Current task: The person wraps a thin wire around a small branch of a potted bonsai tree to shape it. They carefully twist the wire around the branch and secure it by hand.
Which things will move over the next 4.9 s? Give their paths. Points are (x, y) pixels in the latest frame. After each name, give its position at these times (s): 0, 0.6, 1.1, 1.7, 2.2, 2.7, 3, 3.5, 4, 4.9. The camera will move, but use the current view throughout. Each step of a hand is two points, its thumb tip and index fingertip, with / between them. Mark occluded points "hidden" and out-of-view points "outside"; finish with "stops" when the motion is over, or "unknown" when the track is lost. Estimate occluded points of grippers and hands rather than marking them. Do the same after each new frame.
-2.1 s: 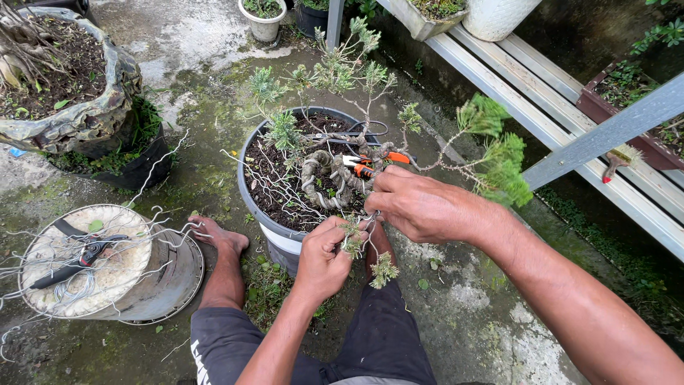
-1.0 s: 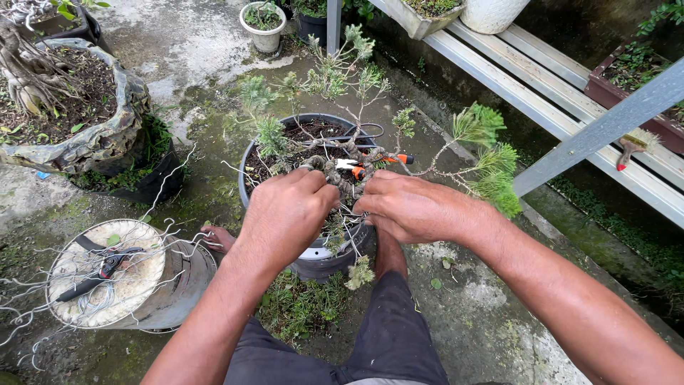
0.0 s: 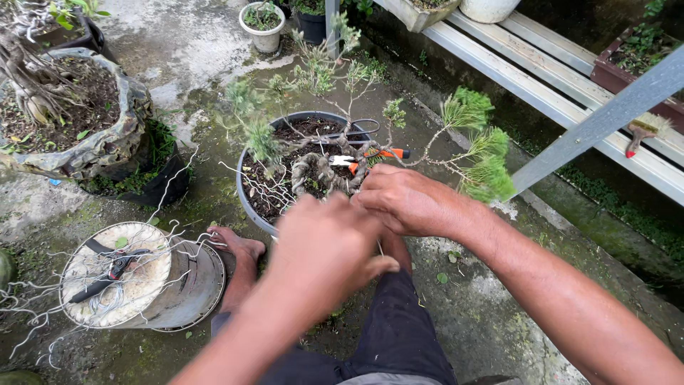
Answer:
left hand: (390, 270)/(371, 233) (353, 207)/(355, 211) (358, 202)/(359, 205) (361, 204)/(363, 208) (367, 203)/(367, 207) (363, 205)/(362, 213) (366, 206)/(366, 213) (371, 213)/(370, 219) (365, 215)/(364, 211) (362, 217)/(361, 216)
right hand: (366, 208)/(363, 212) (360, 210)/(364, 207) (361, 228)/(354, 216) (405, 231)/(387, 231) (400, 234)/(387, 233) (403, 235)/(387, 231) (384, 235)/(374, 226) (343, 235)/(340, 232) (343, 239)/(343, 234) (358, 234)/(356, 237)

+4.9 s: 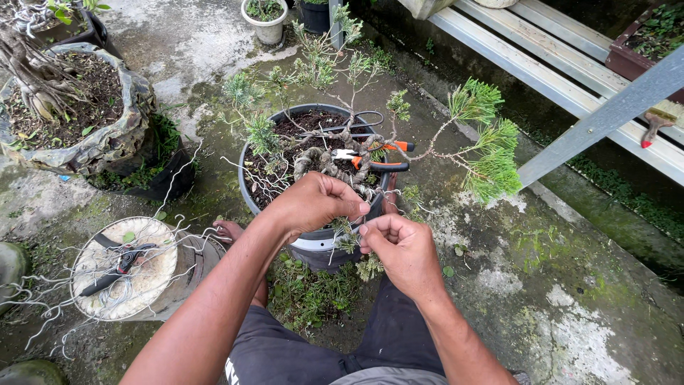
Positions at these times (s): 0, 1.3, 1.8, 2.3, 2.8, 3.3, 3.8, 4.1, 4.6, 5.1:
thin silver wire: (360, 221) (362, 225) (369, 226) (376, 224) (380, 227) (375, 230) (363, 232) stops
left hand: (367, 212)/(366, 211) (372, 205)/(363, 215) (369, 208)/(367, 213) (374, 201)/(367, 211) (370, 220)/(372, 220) (368, 219)/(366, 221) (365, 224)/(366, 222) (363, 216)/(367, 227) (347, 248)/(364, 230) (357, 246)/(366, 236)
right hand: (363, 229)/(361, 232) (358, 257)/(360, 253) (381, 243)/(380, 246) (396, 234)/(393, 239) (395, 235)/(392, 244) (388, 241)/(381, 238) (357, 241)/(354, 250) (361, 250)/(357, 248) (370, 251)/(368, 242) (373, 233)/(366, 228)

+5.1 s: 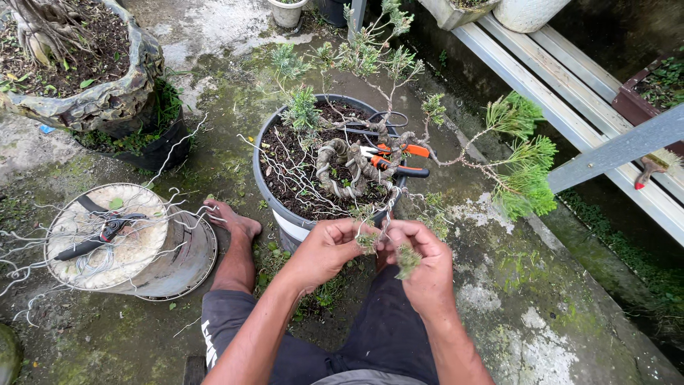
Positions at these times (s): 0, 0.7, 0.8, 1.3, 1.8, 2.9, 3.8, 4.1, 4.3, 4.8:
thin silver wire: (383, 230) (381, 225) (382, 226) (381, 224) (380, 224) (380, 225) (370, 228) stops
left hand: (375, 245)/(384, 236) (366, 227)/(368, 232) (365, 226)/(364, 231) (363, 245)/(363, 234) (369, 230)/(365, 237) (361, 230)/(363, 231) (345, 245)/(343, 238) (343, 240)/(334, 229) (345, 254)/(340, 251) (350, 254)/(344, 249)
right hand: (392, 234)/(386, 228) (395, 210)/(386, 217) (394, 211)/(386, 217) (391, 209)/(384, 218) (391, 210)/(387, 219) (397, 214)/(389, 215) (386, 219)/(386, 228) stops

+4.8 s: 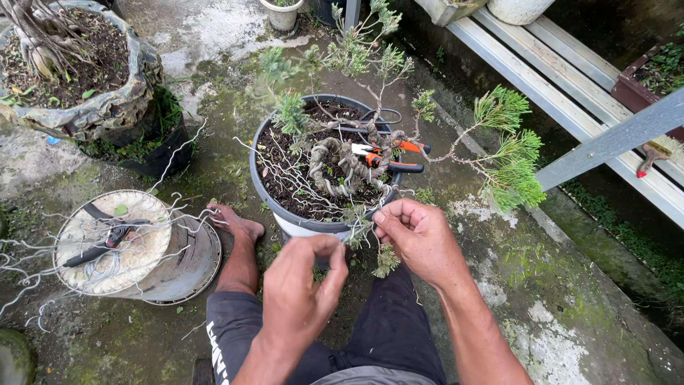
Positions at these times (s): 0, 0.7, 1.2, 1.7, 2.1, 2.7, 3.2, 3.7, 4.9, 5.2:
thin silver wire: (360, 229) (374, 240) (375, 240) (380, 233) (383, 233) (388, 229) (383, 231) (381, 230) (388, 245) (391, 245)
left hand: (340, 250)/(333, 246) (381, 273)/(382, 273) (344, 226)/(359, 216) (366, 227)/(389, 224) (377, 224)/(375, 225) (379, 227)/(383, 224) (382, 230)/(386, 225) (367, 249)/(375, 234) (391, 238)/(396, 235) (393, 238)/(397, 234)
right hand: (376, 215)/(378, 228) (376, 216)/(378, 230) (380, 215)/(378, 220) (364, 281)/(382, 247) (385, 260)/(389, 257) (418, 247)/(412, 246) (381, 257)/(380, 262) (383, 258)/(380, 262) (391, 273)/(394, 285) (398, 267)/(398, 282)

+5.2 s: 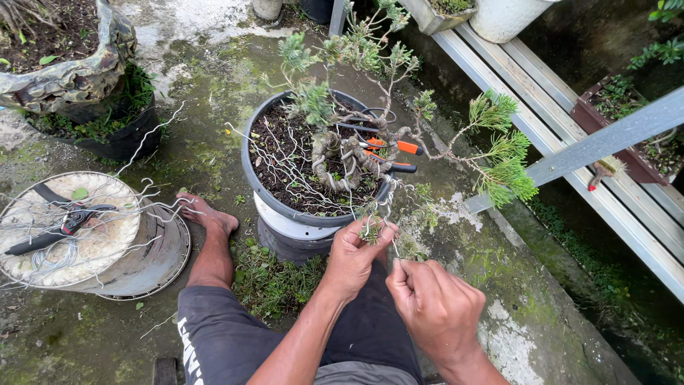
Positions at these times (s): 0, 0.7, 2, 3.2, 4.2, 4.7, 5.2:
thin silver wire: (392, 238) (394, 232) (385, 226) (385, 227) (386, 226) (384, 221) (381, 219)
left hand: (392, 231)/(395, 229) (390, 231)/(392, 230) (394, 234)/(392, 234) (393, 235)/(390, 239) (374, 235)/(375, 225) (378, 240)/(381, 230) (353, 226)/(369, 222)
right hand: (402, 259)/(403, 273) (420, 233)/(427, 242) (392, 242)/(388, 242) (383, 261)/(386, 260) (401, 235)/(396, 231) (392, 229)/(407, 240) (398, 225)/(395, 216)

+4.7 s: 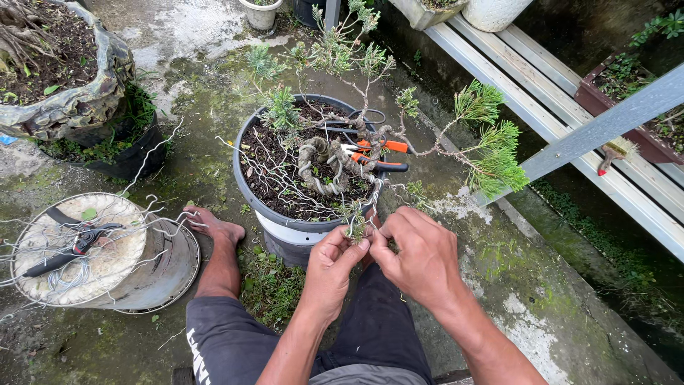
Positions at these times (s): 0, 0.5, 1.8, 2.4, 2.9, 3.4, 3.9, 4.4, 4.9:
thin silver wire: (370, 224) (366, 222) (354, 220) (358, 222) stops
left hand: (367, 243)/(369, 232) (340, 230)/(357, 225) (351, 231)/(349, 228) (364, 243)/(362, 234) (360, 230)/(357, 226) (372, 233)/(367, 221) (367, 243)/(362, 231) (353, 235)/(355, 230) (341, 240)/(360, 225)
right hand: (377, 231)/(392, 242) (381, 227)/(379, 218) (363, 216)/(372, 230) (367, 215)/(373, 227) stops

